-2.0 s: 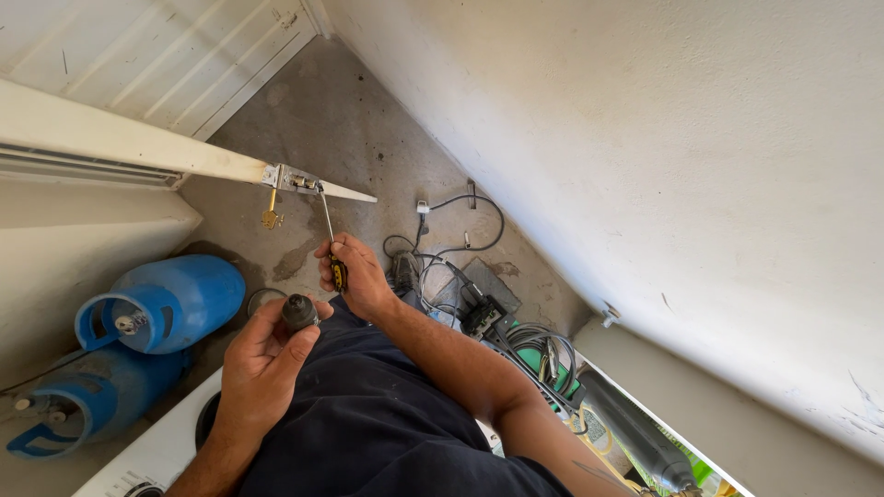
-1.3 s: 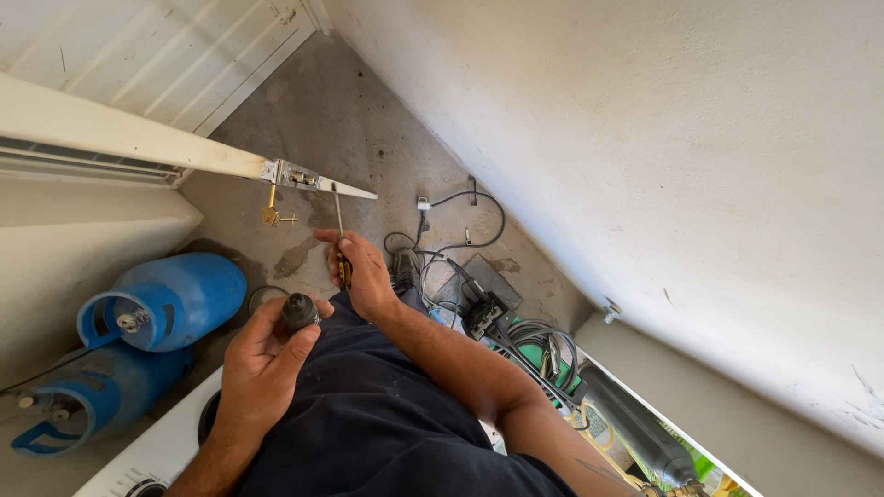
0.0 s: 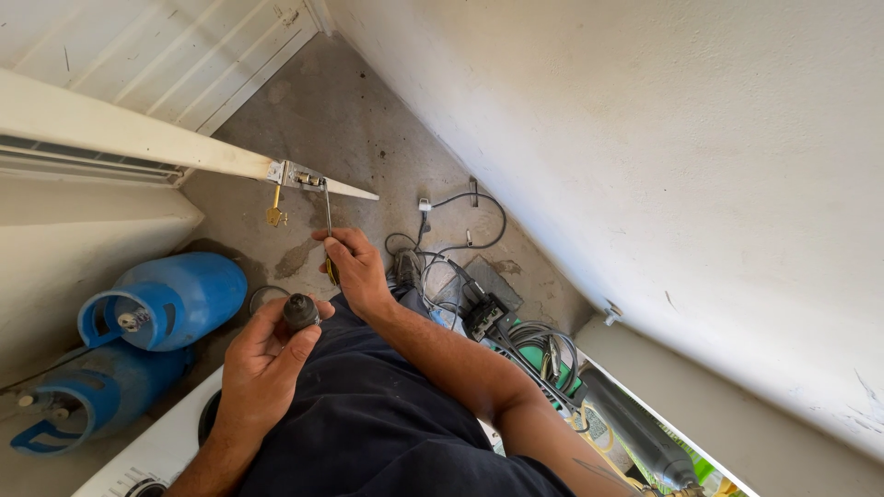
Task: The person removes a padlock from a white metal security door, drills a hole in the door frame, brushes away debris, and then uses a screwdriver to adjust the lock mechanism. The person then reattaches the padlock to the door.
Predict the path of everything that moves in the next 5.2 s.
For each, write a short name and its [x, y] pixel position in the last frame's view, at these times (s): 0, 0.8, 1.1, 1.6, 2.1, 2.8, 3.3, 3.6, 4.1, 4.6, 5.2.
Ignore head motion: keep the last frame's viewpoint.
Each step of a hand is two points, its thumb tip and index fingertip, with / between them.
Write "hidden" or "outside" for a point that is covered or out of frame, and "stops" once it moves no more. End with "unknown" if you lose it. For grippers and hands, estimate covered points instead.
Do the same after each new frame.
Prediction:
yellow and black screwdriver: [330, 235] [331, 246] [366, 281] [384, 286] [390, 278] [379, 270] [373, 275] [381, 285] [383, 298] [391, 306] [332, 319]
small black oil bottle: [297, 315] [283, 309] [295, 296] [304, 295] [296, 296] [278, 298] [273, 296] [287, 308] [282, 304] [299, 312] [328, 367]
left hand: [314, 329]/[318, 309] [303, 322]/[300, 297] [304, 308]/[298, 271] [322, 310]/[316, 260] [313, 316]/[305, 265] [295, 320]/[290, 267] [292, 320]/[285, 267] [306, 334]/[294, 279] [304, 331]/[294, 279] [320, 335]/[306, 283] [354, 380]/[350, 332]
right hand: [329, 240]/[316, 239] [334, 252]/[312, 253] [372, 286]/[348, 287] [390, 291]/[369, 279] [398, 280]/[383, 259] [393, 271]/[372, 251] [391, 279]/[369, 256] [388, 295]/[378, 310] [389, 304]/[368, 314] [395, 313]/[375, 300] [347, 337]/[358, 344]

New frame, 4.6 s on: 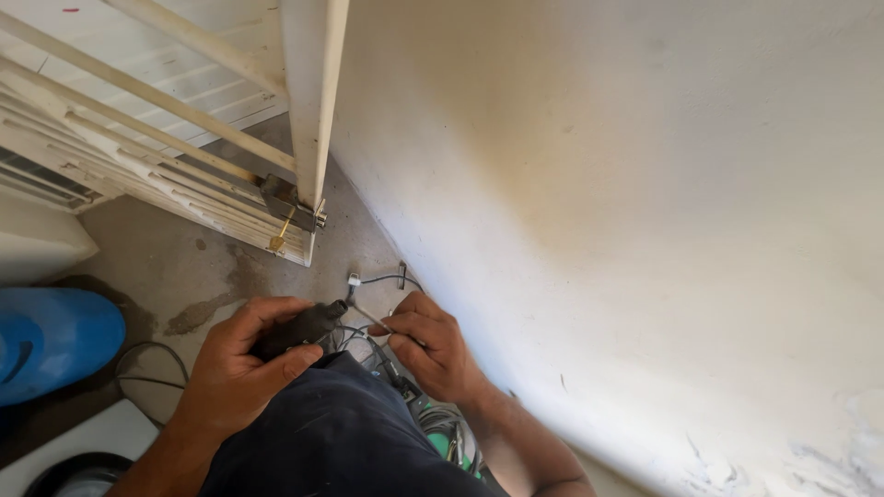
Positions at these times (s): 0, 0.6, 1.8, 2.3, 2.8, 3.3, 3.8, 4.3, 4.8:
yellow and black screwdriver: [389, 330] [335, 335] outside outside outside outside outside outside hidden
small black oil bottle: [298, 330] [321, 379] outside outside outside outside outside outside outside
left hand: [315, 352]/[308, 306] [344, 392]/[346, 350] outside outside outside outside outside outside outside
right hand: [395, 334]/[374, 325] [350, 350]/[348, 364] outside outside outside outside outside outside outside

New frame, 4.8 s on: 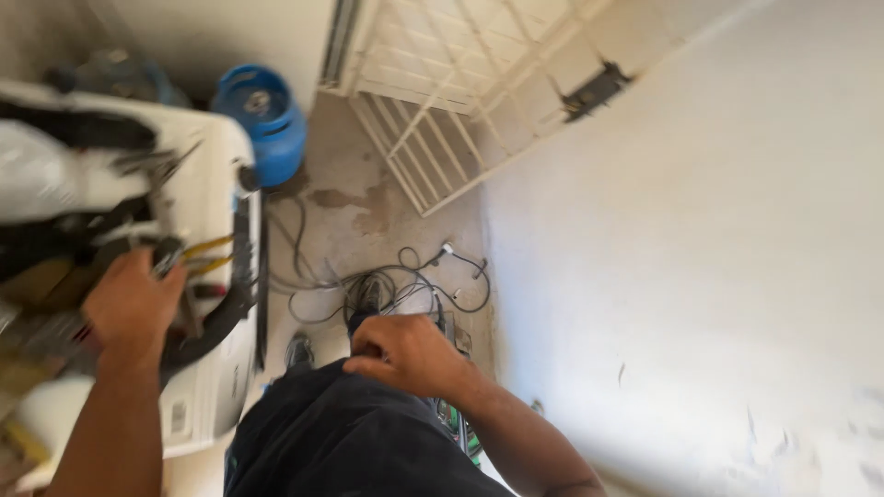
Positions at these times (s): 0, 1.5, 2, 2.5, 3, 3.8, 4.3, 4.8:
white barred metal security door: [463, 80] [513, 31] [569, 1] outside outside outside stops
brass keys: hidden [559, 106] [605, 73] outside outside outside stops
left hand: [178, 266]/[153, 269] [541, 113]/[524, 124] [606, 41]/[602, 37] outside outside outside outside outside
right hand: [348, 365]/[361, 352] [573, 168]/[566, 173] [586, 85]/[580, 92] outside outside outside outside outside

